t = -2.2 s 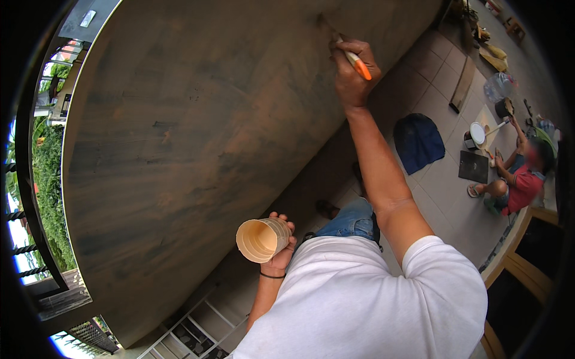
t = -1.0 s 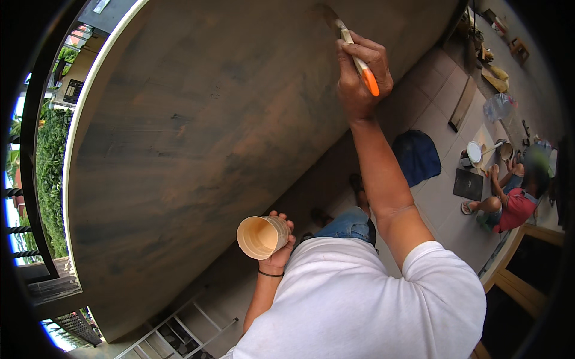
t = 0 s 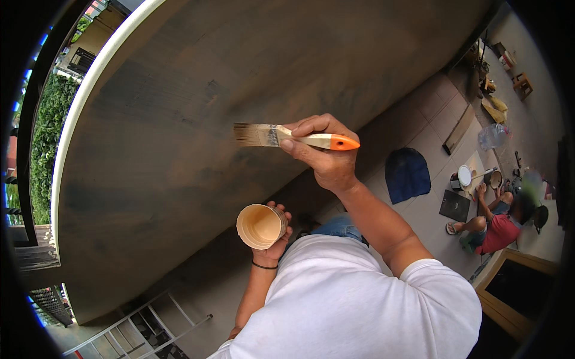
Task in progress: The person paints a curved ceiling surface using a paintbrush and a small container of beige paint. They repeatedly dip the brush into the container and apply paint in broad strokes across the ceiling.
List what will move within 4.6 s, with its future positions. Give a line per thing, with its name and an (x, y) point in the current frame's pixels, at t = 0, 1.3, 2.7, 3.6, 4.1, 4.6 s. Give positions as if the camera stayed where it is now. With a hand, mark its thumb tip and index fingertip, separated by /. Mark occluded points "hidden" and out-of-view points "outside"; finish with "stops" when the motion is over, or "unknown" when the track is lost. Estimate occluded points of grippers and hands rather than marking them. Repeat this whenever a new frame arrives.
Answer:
paintbrush with orange-tipped handle: (295, 138) (265, 223) (277, 209) (277, 116) (303, 48) (312, 22)
small plastic cup of beige paint: (261, 225) (277, 218) (270, 220) (257, 214) (254, 235) (263, 237)
left hand: (250, 216)/(271, 203) (245, 213)/(262, 204) (236, 216)/(253, 206) (237, 202)/(257, 187) (237, 228)/(255, 211) (246, 234)/(263, 211)
right hand: (284, 145)/(294, 135) (267, 225)/(264, 220) (277, 196)/(287, 192) (306, 117)/(300, 110) (283, 59)/(293, 46) (296, 34)/(308, 20)

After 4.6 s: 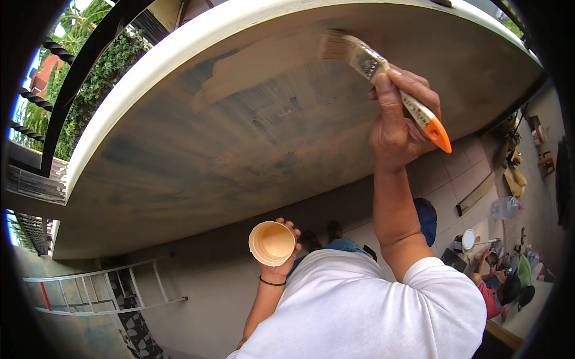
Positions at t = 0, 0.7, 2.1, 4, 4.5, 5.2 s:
paintbrush with orange-tipped handle: (388, 81) (456, 78) (357, 89) (220, 158) (186, 166) (314, 117)
small plastic cup of beige paint: (272, 243) (279, 241) (288, 238) (245, 242) (244, 240) (254, 235)
left hand: (258, 235)/(280, 220) (266, 233)/(287, 220) (276, 229)/(299, 219) (231, 229)/(256, 224) (230, 230)/(254, 225) (242, 222)/(267, 217)
right hand: (371, 85)/(386, 79) (427, 62)/(441, 60) (349, 97)/(356, 89) (215, 156)/(201, 160) (195, 151)/(174, 158) (301, 121)/(302, 120)

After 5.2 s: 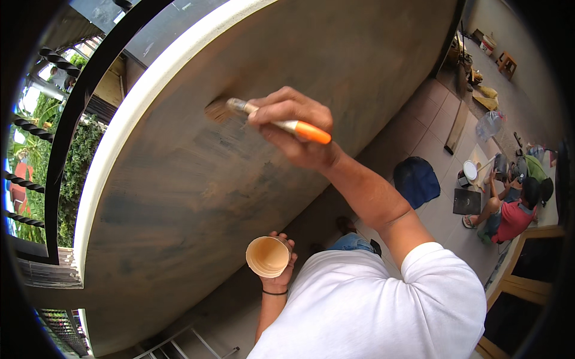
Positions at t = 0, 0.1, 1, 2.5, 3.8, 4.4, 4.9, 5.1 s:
paintbrush with orange-tipped handle: (265, 117) (345, 50) (322, 117) (347, 84) (351, 79) (319, 92) (260, 155) (347, 70)
small plastic cup of beige paint: (269, 256) (269, 258) (273, 242) (286, 230) (275, 252) (269, 256) (264, 260) (263, 264)
left hand: (253, 248)/(273, 234) (255, 250)/(272, 235) (270, 233)/(284, 219) (280, 221)/(295, 206) (266, 243)/(281, 226) (259, 247)/(275, 230) (254, 252)/(270, 236) (253, 255)/(270, 240)
right hand: (258, 126)/(256, 122) (337, 48)/(338, 45) (317, 122)/(318, 117) (340, 87)/(343, 81) (341, 80)/(342, 76) (312, 96)/(311, 90) (257, 166)/(254, 164) (331, 73)/(329, 67)

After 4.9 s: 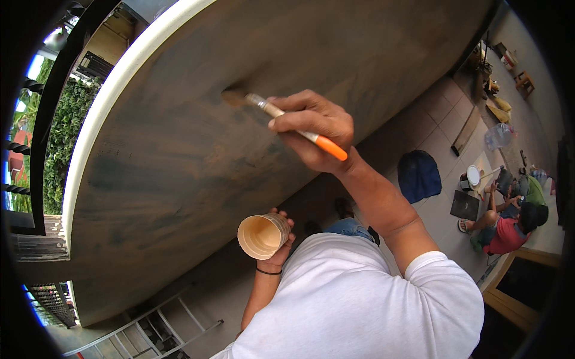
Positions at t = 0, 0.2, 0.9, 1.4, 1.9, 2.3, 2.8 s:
paintbrush with orange-tipped handle: (283, 118) (390, 47) (297, 79) (414, 33) (366, 81) (282, 162) (346, 104)
small plastic cup of beige paint: (263, 235) (262, 238) (254, 248) (251, 251) (249, 250) (260, 245) (283, 231)
left hand: (254, 225)/(272, 209) (252, 228)/(272, 214) (244, 238)/(263, 224) (242, 240)/(262, 228) (243, 237)/(261, 223) (256, 230)/(276, 218) (275, 210)/(300, 202)
right hand: (277, 131)/(275, 128) (371, 46)/(372, 39) (286, 76)/(282, 70) (394, 25)/(396, 21) (361, 82)/(360, 79) (285, 164)/(281, 163) (339, 110)/(343, 104)

